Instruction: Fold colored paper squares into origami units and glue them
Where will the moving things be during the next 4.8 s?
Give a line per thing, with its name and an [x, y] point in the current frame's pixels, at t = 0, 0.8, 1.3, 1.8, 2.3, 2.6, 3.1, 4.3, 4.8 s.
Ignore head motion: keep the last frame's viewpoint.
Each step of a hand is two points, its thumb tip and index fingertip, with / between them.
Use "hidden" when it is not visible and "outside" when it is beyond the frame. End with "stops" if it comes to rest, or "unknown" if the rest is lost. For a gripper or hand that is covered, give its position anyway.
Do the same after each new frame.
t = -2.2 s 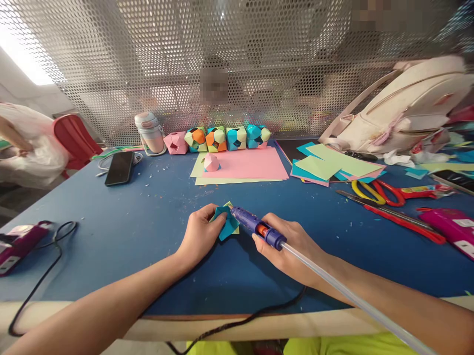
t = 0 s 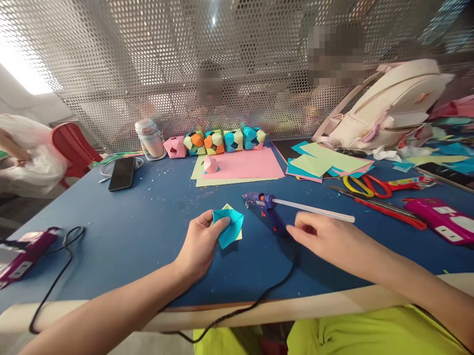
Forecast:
blue and green origami piece: [230, 226] [246, 247] [247, 252] [246, 255] [247, 256] [247, 255] [246, 256] [245, 238] [246, 234]
left hand: [233, 217]/[230, 222] [247, 234]/[244, 242] [242, 230]/[242, 231] [241, 230]/[242, 232] [242, 233]/[244, 233] [241, 232]/[243, 233] [241, 232]/[242, 237] [236, 226]/[233, 229] [238, 230]/[230, 232]
right hand: [283, 228]/[305, 242] [251, 231]/[254, 236] [251, 235]/[255, 236] [253, 235]/[249, 238] [249, 234]/[250, 234] [251, 230]/[253, 238] [249, 231]/[250, 240] [248, 238]/[252, 238] [254, 234]/[250, 228]

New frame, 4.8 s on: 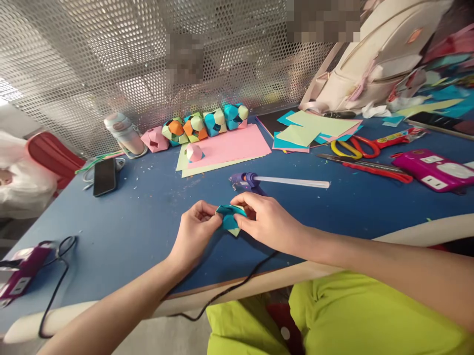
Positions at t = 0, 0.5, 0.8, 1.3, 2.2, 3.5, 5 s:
purple hot glue gun: [245, 180] [245, 180] [245, 180] [245, 180] [248, 181] [244, 207] [243, 209]
blue and green origami piece: [231, 218] [232, 216] [226, 221] [228, 222] [224, 213] stops
left hand: [223, 215]/[216, 218] [230, 219]/[225, 210] [227, 214]/[220, 216] [226, 212]/[224, 214] [227, 206]/[224, 205] [219, 205]/[221, 206] [220, 206]/[222, 208]
right hand: [239, 216]/[234, 212] [240, 215]/[232, 211] [234, 215]/[233, 211] [238, 208]/[241, 217] [250, 193]/[246, 192] [245, 213]/[253, 217] [246, 215]/[256, 218]

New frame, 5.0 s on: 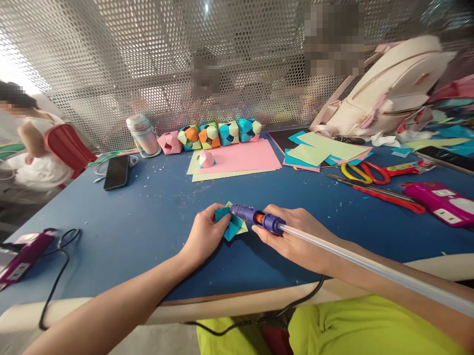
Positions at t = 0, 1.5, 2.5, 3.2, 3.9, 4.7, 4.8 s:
purple hot glue gun: [258, 219] [262, 215] [278, 192] [263, 196] stops
blue and green origami piece: [233, 222] [233, 222] [227, 215] [234, 227] [243, 242] stops
left hand: [232, 213]/[232, 215] [231, 214]/[232, 216] [231, 207]/[228, 208] [237, 219]/[233, 220] [245, 229]/[243, 229] [237, 223]/[237, 228] [238, 224]/[238, 229]
right hand: [259, 225]/[269, 229] [260, 223]/[274, 229] [266, 202]/[267, 214] [284, 229]/[310, 242] [249, 227]/[253, 231] [251, 229]/[246, 231] [252, 228]/[247, 233]

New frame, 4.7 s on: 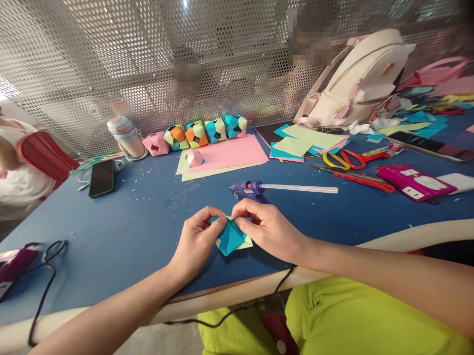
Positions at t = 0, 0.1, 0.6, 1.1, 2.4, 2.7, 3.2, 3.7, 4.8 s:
purple hot glue gun: [248, 189] [248, 189] [248, 189] [248, 189] [248, 189] [248, 189] [248, 189] [251, 189] [241, 213]
blue and green origami piece: [231, 236] [231, 236] [233, 241] [235, 245] [234, 226] [232, 232] [223, 218] [221, 216] [218, 217]
left hand: [226, 217]/[227, 222] [226, 218]/[228, 223] [228, 222]/[230, 227] [230, 223]/[229, 229] [234, 221]/[231, 215] [235, 221]/[232, 221] [227, 210]/[219, 209] [225, 206]/[217, 207] [221, 207]/[216, 212]
right hand: [239, 222]/[235, 225] [240, 221]/[236, 226] [237, 221]/[236, 222] [238, 220]/[241, 232] [244, 215]/[247, 220] [241, 220]/[244, 226] [264, 215]/[287, 223] [250, 202]/[251, 205] [244, 220]/[251, 221]

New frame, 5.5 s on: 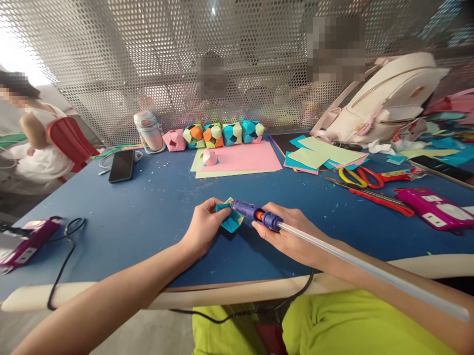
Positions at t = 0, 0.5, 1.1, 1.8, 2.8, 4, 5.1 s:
purple hot glue gun: [258, 215] [263, 212] [261, 214] [262, 214] [273, 202] [263, 192] [263, 192]
blue and green origami piece: [231, 216] [231, 215] [232, 216] [232, 217] [231, 215] [243, 232] [242, 230]
left hand: [235, 207]/[229, 210] [234, 207]/[227, 211] [234, 208]/[229, 212] [235, 208]/[229, 212] [234, 206]/[228, 210] [251, 220]/[242, 219] [249, 218]/[243, 221]
right hand: [257, 221]/[264, 226] [260, 219]/[271, 225] [260, 220]/[270, 225] [258, 222]/[268, 227] [266, 211]/[273, 218] [251, 222]/[252, 223] [254, 222]/[248, 228]

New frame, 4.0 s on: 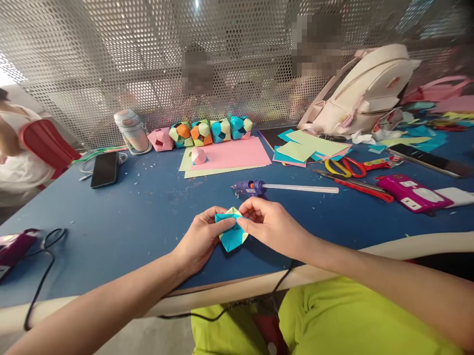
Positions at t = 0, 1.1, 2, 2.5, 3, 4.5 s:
right hand: [240, 220]/[241, 221] [242, 220]/[236, 226] [241, 219]/[245, 229] [240, 217]/[241, 226] stops

